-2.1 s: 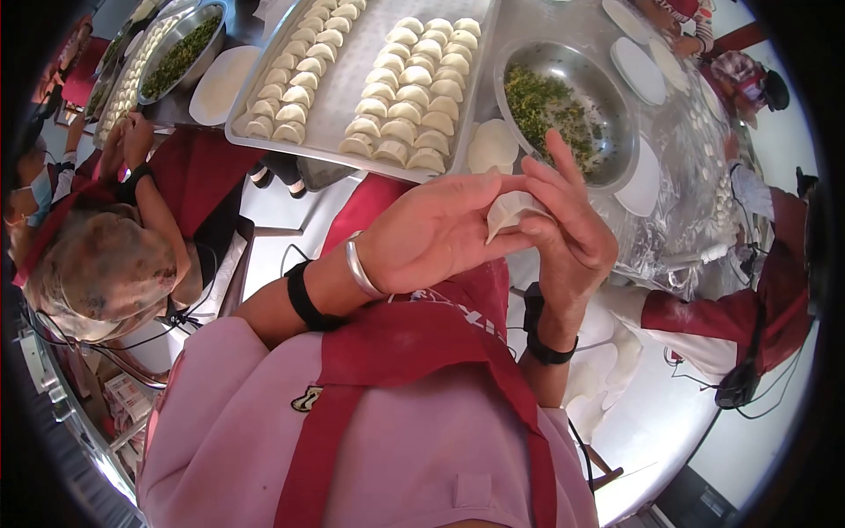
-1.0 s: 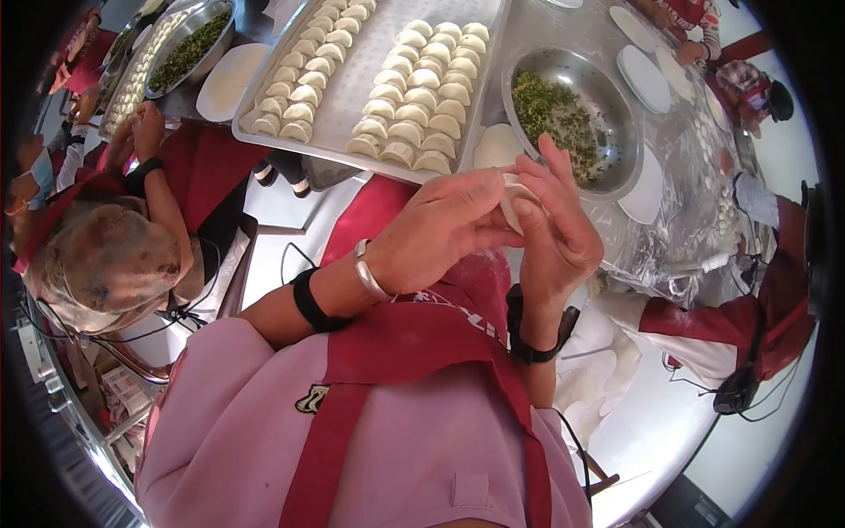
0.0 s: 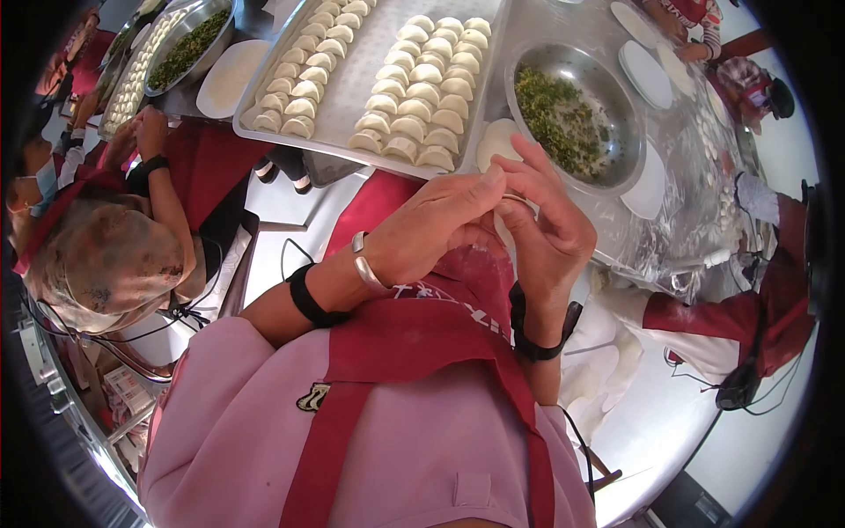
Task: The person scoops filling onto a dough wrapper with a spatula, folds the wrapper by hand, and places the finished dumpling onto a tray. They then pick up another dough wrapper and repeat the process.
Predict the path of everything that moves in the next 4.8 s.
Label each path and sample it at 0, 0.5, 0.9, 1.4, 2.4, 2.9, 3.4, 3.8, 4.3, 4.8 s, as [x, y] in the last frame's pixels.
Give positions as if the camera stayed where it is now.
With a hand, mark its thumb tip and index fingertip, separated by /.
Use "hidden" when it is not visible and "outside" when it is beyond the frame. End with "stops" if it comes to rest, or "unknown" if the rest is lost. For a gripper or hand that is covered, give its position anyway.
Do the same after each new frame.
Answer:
crescent dumpling: [519, 203] [501, 208] [498, 225] [498, 171] [479, 6] [486, 23] [482, 17] stops
round dough wrapper: [499, 143] [499, 143] [499, 143] [499, 143] [499, 143] [499, 143] [499, 143] [501, 139] [491, 164] [491, 165]
left hand: [488, 166]/[528, 200] [469, 162]/[513, 184] [479, 183]/[522, 202] [497, 145]/[510, 142] [472, 4]/[480, 0] [481, 17]/[488, 13] [499, 8]/outside [459, 192]/[472, 188] [462, 228]/[471, 224] [447, 403]/[516, 382]
right hand: [498, 197]/[504, 181] [490, 209]/[507, 163] [487, 215]/[496, 177] [507, 198]/[529, 149] [517, 214]/[517, 204] [531, 207]/[530, 196] [486, 166]/[512, 128] [473, 173]/[495, 142] [505, 162]/[521, 148] [507, 163]/[516, 157]

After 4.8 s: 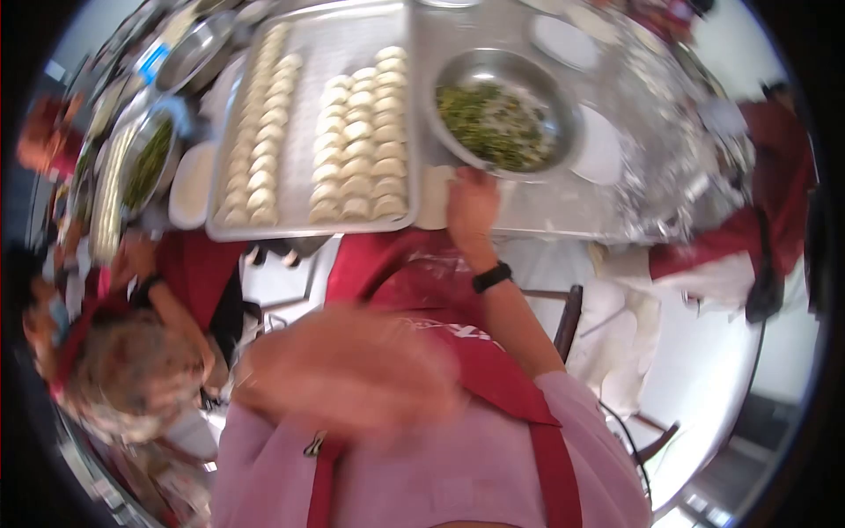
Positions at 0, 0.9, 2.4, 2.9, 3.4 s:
round dough wrapper: [440, 193] [503, 229] [483, 232] [376, 255] [364, 280]
left hand: [403, 417]/[452, 389] [144, 224]/[139, 215] [154, 272]/[165, 244] [349, 236]/[391, 222] [356, 267]/[375, 250]
right hand: [453, 185]/[460, 177] [520, 217]/[519, 211] [511, 219]/[497, 212] [453, 205]/[448, 180] [482, 197]/[473, 160]

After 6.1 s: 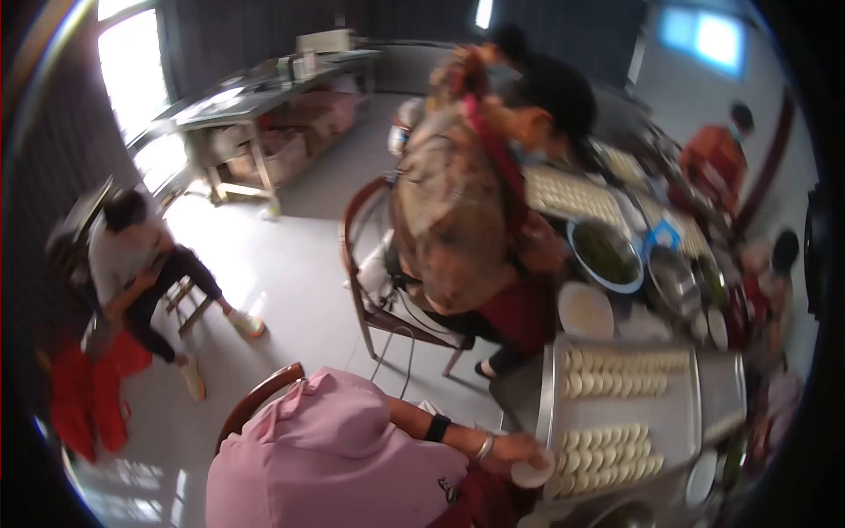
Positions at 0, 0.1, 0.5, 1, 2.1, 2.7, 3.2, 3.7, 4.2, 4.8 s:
round dough wrapper: [532, 469] [536, 466] [589, 489] [612, 504] outside outside outside outside [604, 527] [604, 522]
left hand: [541, 468]/[554, 460] [520, 473]/[550, 463] [600, 485]/[598, 491] [623, 498]/[621, 504] [655, 511]/[651, 525] [638, 512]/[635, 527] [631, 515]/outside [631, 515]/outside [626, 512]/outside [627, 502]/[618, 523]

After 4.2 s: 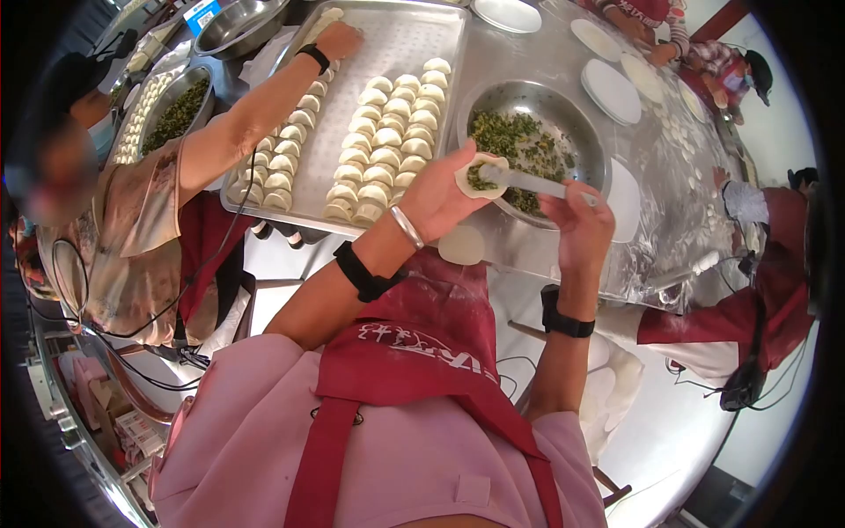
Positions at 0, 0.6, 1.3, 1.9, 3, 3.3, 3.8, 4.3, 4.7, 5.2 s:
round dough wrapper: [482, 176] [461, 190] [464, 216] [478, 201] [467, 223] [469, 229] [466, 238] [476, 226] [475, 233] [462, 233]
flat metal spatula: [531, 182] [499, 212] hidden hidden hidden hidden hidden hidden hidden hidden
left hand: [468, 142]/[497, 152] [438, 151]/[477, 164] [483, 223]/[497, 198] [468, 206]/[476, 178] [470, 232]/[480, 206] [472, 238]/[483, 212] [469, 251]/[483, 223] [472, 247]/[480, 205] [470, 251]/[483, 210] [470, 250]/[483, 212]
right hand: [579, 187]/[572, 182] [492, 224]/[500, 200] [490, 210]/[493, 194] [494, 215]/[504, 192] [482, 228]/[490, 218] [485, 236]/[495, 220] [473, 245]/[479, 227] [488, 236]/[492, 222] [483, 237]/[488, 226] [463, 241]/[472, 225]

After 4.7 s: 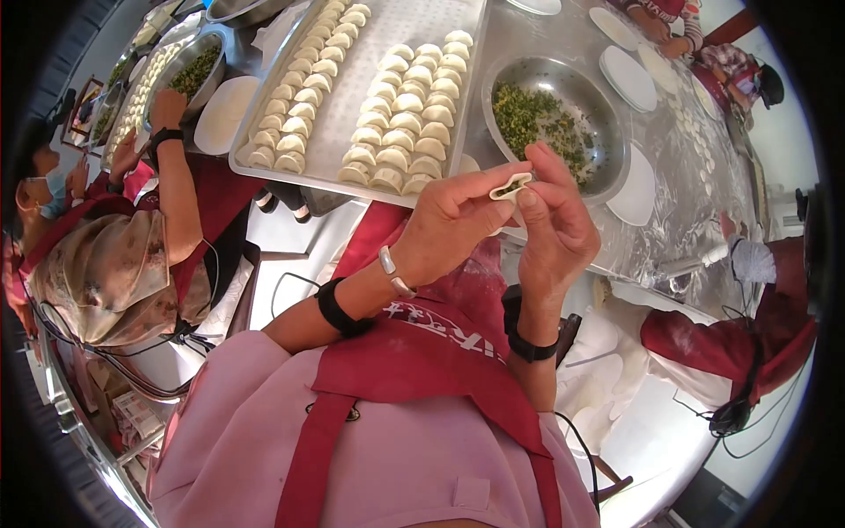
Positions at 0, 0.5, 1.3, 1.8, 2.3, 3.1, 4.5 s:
round dough wrapper: [511, 186] [496, 187] [493, 198] [486, 205] [477, 225] [477, 197] [478, 209]
left hand: [505, 206]/[519, 165] [505, 205]/[517, 168] [488, 204]/[499, 152] [483, 215]/[504, 173] [483, 222]/[500, 192] [465, 196]/[488, 176] [453, 186]/[496, 176]
right hand: [520, 191]/[526, 179] [497, 196]/[507, 179] [488, 193]/[494, 178] [479, 200]/[485, 177] [469, 213]/[474, 194] [478, 195]/[477, 165] [488, 200]/[495, 178]

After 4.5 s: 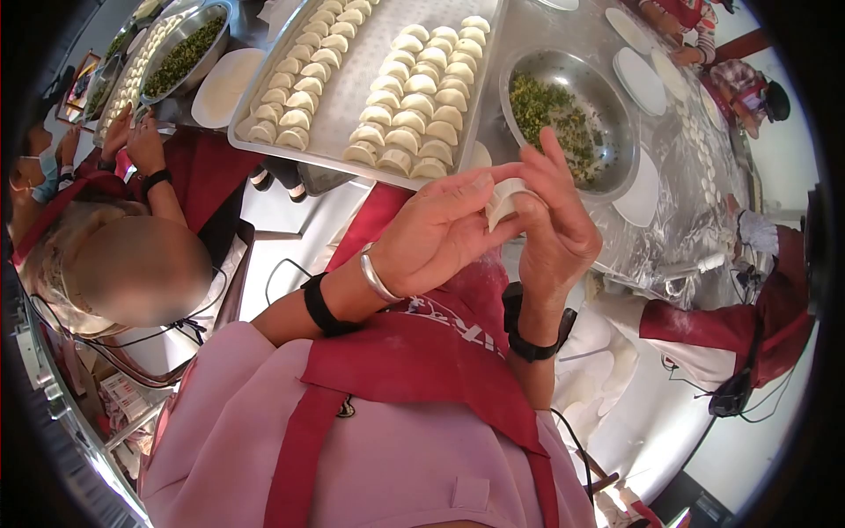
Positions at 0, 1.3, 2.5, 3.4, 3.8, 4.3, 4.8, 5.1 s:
round dough wrapper: [506, 202] [487, 211] [481, 194] [493, 188] [390, 136] [332, 141] stops
left hand: [484, 176]/[526, 169] [467, 175]/[509, 180] [459, 167]/[501, 177] [497, 172]/[515, 173] [399, 143]/[410, 123] [328, 141]/[341, 129] stops
right hand: [516, 193]/[526, 171] [488, 195]/[494, 185] [478, 197]/[485, 168] [508, 175]/[508, 143] [525, 192]/[521, 165] [543, 217]/[539, 199] [526, 230]/[533, 210] [501, 229]/[511, 196]

